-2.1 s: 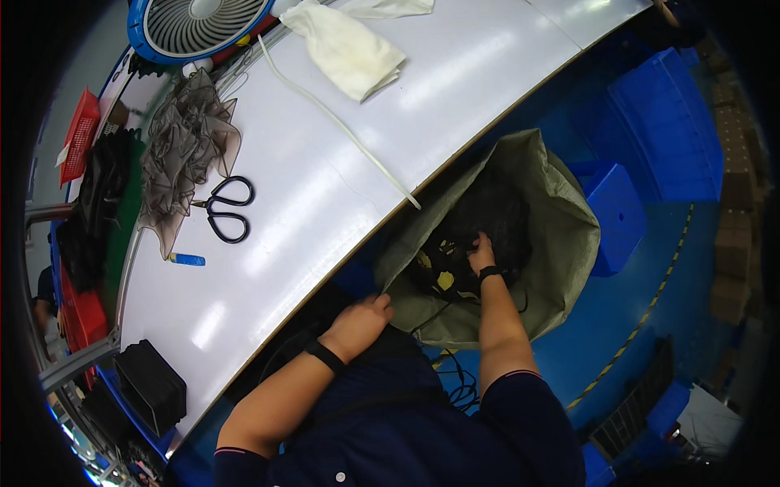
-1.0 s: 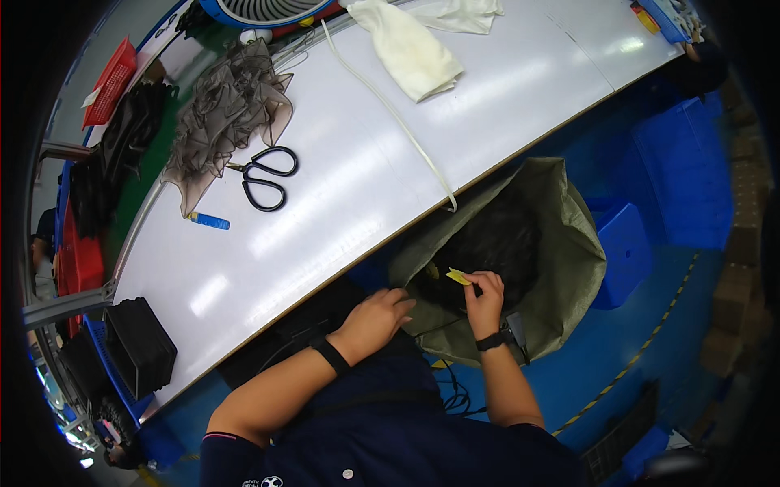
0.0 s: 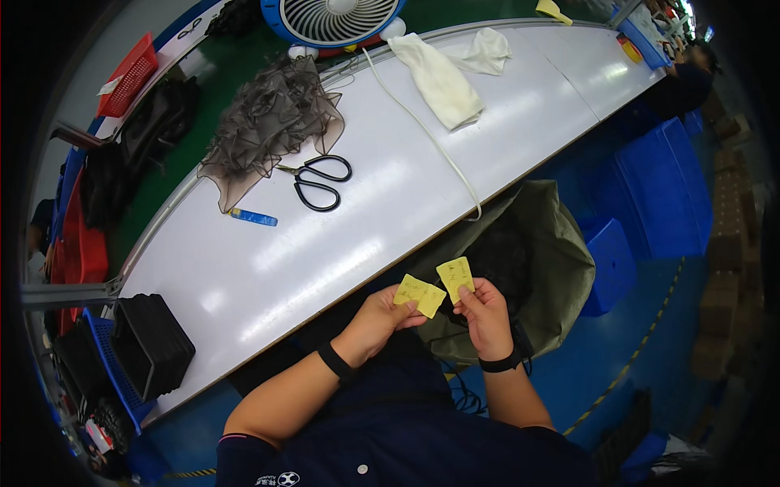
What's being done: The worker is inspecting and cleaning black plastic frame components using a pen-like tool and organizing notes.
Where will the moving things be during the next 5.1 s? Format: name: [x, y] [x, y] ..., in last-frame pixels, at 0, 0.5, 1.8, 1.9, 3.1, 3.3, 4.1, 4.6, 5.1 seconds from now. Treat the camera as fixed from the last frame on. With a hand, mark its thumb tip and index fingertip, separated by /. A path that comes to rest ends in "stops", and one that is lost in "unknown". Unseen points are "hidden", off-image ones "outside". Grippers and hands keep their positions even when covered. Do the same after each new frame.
small yellow paper note: [419, 295] [496, 265] [498, 257] stops
small yellow paper note: [456, 278] [496, 265] [512, 242] stops
bunch of yellow paper notes: hidden hidden hidden hidden [459, 282] [451, 287] [453, 297] [453, 312] [467, 292]
small yellow paper note: hidden hidden hidden hidden hidden hidden hidden [459, 292] [486, 281]
dark mesh scrap: hidden hidden hidden hidden [463, 283] [465, 293] [471, 303] hidden hidden
left hand: [417, 301]/[425, 293] [415, 322]/[424, 297] [378, 321]/[387, 309] [390, 318]/[401, 305] [464, 303]/[473, 303] [450, 301]/[459, 299] [449, 313]/[456, 305] [449, 314]/[451, 312] [460, 308]/[461, 302]
right hand: [462, 288]/[459, 283] [499, 265]/[503, 263] [417, 295]/[423, 287] [433, 289]/[441, 281] [468, 314]/[467, 307] [454, 316]/[456, 302] [470, 304]/[468, 307] [479, 300]/[496, 274] [476, 281]/[479, 277]

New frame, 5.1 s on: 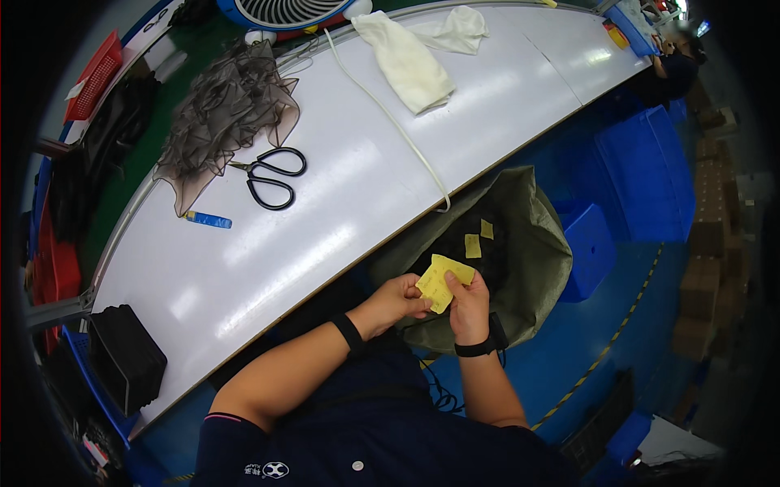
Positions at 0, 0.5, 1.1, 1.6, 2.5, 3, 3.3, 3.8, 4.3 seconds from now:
bunch of yellow paper notes: [439, 285] [426, 280] [423, 289] [425, 291] [383, 287] [192, 223] [178, 218] [164, 137] [213, 41]
small yellow paper note: [458, 273] [455, 276] [464, 263] [455, 263] [395, 249] [166, 170] [139, 170] [154, 90] [220, 11]
left hand: [431, 302]/[433, 294] [414, 278]/[418, 270] [411, 289]/[418, 273] [412, 293]/[419, 276] [366, 299]/[373, 272] [174, 242]/[167, 217] [165, 234]/[159, 212] [173, 250]/[163, 223] [198, 313]/[211, 280]
right hand: [448, 272]/[451, 268] [446, 281]/[451, 279] [468, 275]/[465, 260] [463, 277]/[457, 264] [408, 264]/[402, 219] [179, 188]/[166, 163] [157, 217]/[143, 163] [156, 122]/[159, 81] [215, 31]/[224, 5]

